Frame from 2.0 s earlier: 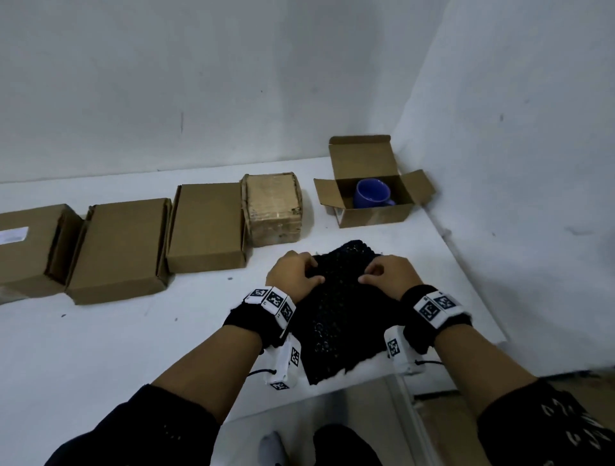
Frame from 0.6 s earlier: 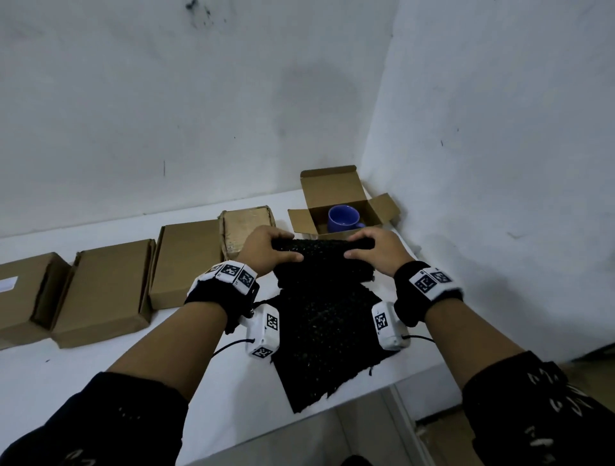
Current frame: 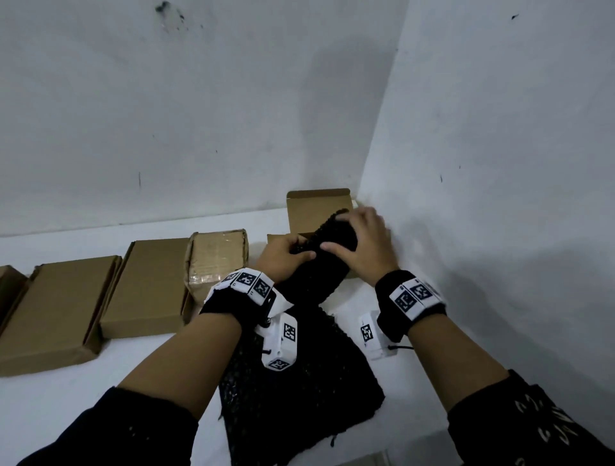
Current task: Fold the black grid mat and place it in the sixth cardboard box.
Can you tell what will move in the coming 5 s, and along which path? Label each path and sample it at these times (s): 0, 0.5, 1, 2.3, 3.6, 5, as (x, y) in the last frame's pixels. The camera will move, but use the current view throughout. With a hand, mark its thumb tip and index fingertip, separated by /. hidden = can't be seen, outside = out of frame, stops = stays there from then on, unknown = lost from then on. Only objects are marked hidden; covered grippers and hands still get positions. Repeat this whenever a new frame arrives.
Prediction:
small black grid mat: (321, 259) (324, 235) (342, 216) (353, 247) (353, 247) hidden
small black grid mat: hidden hidden hidden (301, 348) (298, 302) (361, 241)
left hand: (313, 252)/(312, 248) (314, 227)/(303, 226) (315, 225)/(310, 221) (283, 300)/(280, 295) (292, 285)/(295, 285) (297, 252)/(288, 241)
right hand: (322, 243)/(339, 216) (326, 223)/(327, 218) (347, 215)/(348, 193) (302, 309)/(309, 304) (294, 301)/(298, 275) (365, 239)/(367, 227)

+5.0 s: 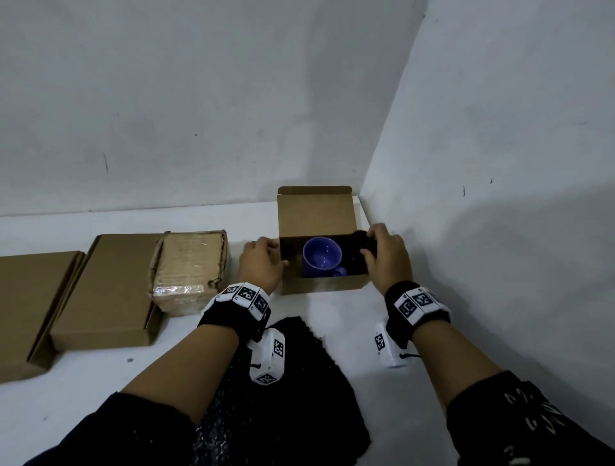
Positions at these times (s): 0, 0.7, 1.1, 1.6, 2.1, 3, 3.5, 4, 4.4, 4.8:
small black grid mat: hidden (284, 360) (284, 360) (275, 362) (275, 298) (296, 242) (298, 247) (292, 255) stops
left hand: (285, 260)/(275, 245) (283, 274)/(278, 263) (264, 358)/(261, 355) (262, 366)/(258, 363) (277, 342)/(271, 301) (299, 242)/(291, 241) (294, 247)/(293, 241) (290, 267)/(289, 264) (242, 372)/(243, 354) (250, 380)/(249, 352)
right hand: (364, 252)/(368, 238) (336, 272)/(348, 276) (271, 402)/(285, 364) (271, 364)/(287, 336) (282, 315)/(294, 293) (332, 237)/(332, 241) (364, 261)/(363, 246) (344, 273)/(348, 265) (275, 397)/(286, 367) (276, 374)/(277, 360)

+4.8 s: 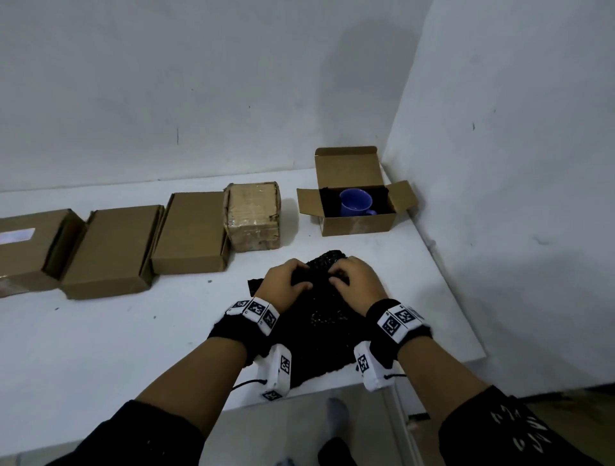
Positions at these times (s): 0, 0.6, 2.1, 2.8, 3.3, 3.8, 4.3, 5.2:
small black grid mat: (318, 286) (334, 243) (335, 209) (333, 208) hidden hidden hidden hidden
small black grid mat: hidden hidden (323, 292) (323, 292) (325, 277) (324, 252) (338, 221) (351, 211)
left hand: (310, 283)/(306, 266) (340, 243)/(328, 220) (317, 217)/(317, 214) (305, 310)/(300, 273) (302, 270)/(287, 267) (298, 244)/(300, 224) (312, 215)/(312, 206) (338, 203)/(335, 197)
right hand: (329, 279)/(328, 271) (341, 225)/(335, 227) (329, 211)/(330, 208) (331, 302)/(334, 295) (347, 259)/(363, 240) (354, 243)/(353, 228) (368, 210)/(370, 208) (369, 205)/(372, 204)

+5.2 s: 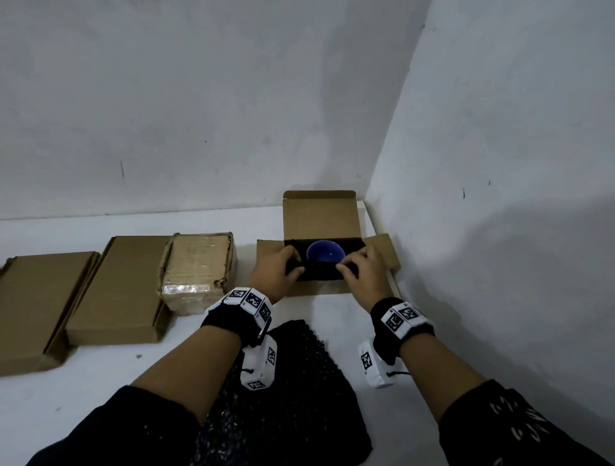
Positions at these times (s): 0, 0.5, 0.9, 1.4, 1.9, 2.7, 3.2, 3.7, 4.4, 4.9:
small black grid mat: (293, 365) (293, 365) (293, 365) (293, 365) (293, 365) (293, 365) (267, 360) (277, 313) (312, 281) (327, 260)
left hand: (301, 265)/(298, 257) (306, 280)/(303, 269) (301, 280)/(300, 265) (295, 282)/(287, 268) (295, 282)/(287, 268) (247, 363)/(246, 352) (245, 376)/(232, 327) (248, 314)/(229, 291) (292, 274)/(281, 270) (316, 258)/(325, 252)
right hand: (339, 268)/(343, 266) (336, 276)/(332, 268) (332, 287)/(330, 274) (339, 299)/(330, 287) (330, 282)/(322, 269) (280, 394)/(306, 367) (276, 367)/(277, 360) (291, 335)/(308, 323) (331, 262)/(343, 259) (330, 252)/(341, 240)

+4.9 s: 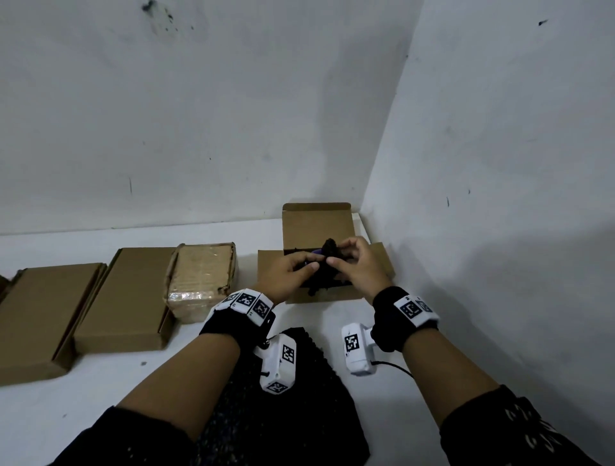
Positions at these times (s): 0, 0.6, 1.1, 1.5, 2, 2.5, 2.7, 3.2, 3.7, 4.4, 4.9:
small black grid mat: (325, 266) (350, 267) (349, 259) (349, 268) hidden hidden hidden hidden hidden hidden hidden
small black grid mat: (300, 373) (300, 373) (300, 373) (300, 373) (278, 375) (279, 348) (278, 338) (281, 316) (289, 293) (301, 259) (301, 264)
left hand: (315, 264)/(323, 258) (297, 279)/(284, 260) (294, 280)/(285, 261) (274, 306)/(275, 295) (243, 412)/(231, 370) (241, 352)/(217, 332) (237, 340)/(227, 316) (240, 311)/(226, 305) (279, 275)/(284, 276) (296, 250)/(286, 242) (297, 263)/(296, 253)
right hand: (328, 258)/(337, 247) (356, 262)/(351, 261) (329, 273)/(341, 262) (307, 314)/(312, 307) (298, 396)/(308, 383) (297, 363)/(323, 340) (309, 344)/(315, 329) (300, 305)/(307, 300) (288, 281)/(301, 255) (304, 240)/(302, 241) (364, 275)/(370, 268)

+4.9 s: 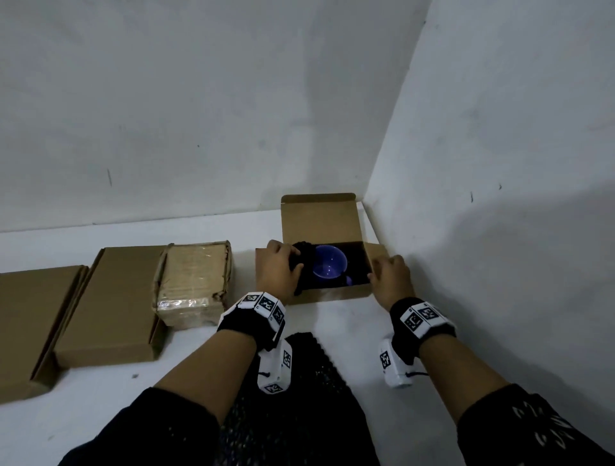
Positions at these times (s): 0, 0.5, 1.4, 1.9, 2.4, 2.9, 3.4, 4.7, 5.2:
large black grid mat: (298, 408) (298, 408) (298, 408) (298, 408) (278, 394) (280, 348) (293, 317) (314, 267) (317, 269)
left hand: (299, 262)/(297, 250) (305, 273)/(297, 273) (293, 302)/(287, 299) (234, 425)/(192, 385) (213, 426)/(190, 403) (192, 369)/(192, 353) (204, 327)/(198, 328) (279, 247)/(267, 239) (286, 263)/(276, 244)
right hand: (371, 273)/(377, 265) (372, 273)/(369, 271) (365, 285)/(367, 282) (327, 391)/(349, 373) (328, 399)/(338, 392) (345, 364)/(337, 340) (361, 321)/(361, 316) (343, 261)/(358, 247) (348, 267)/(354, 252)

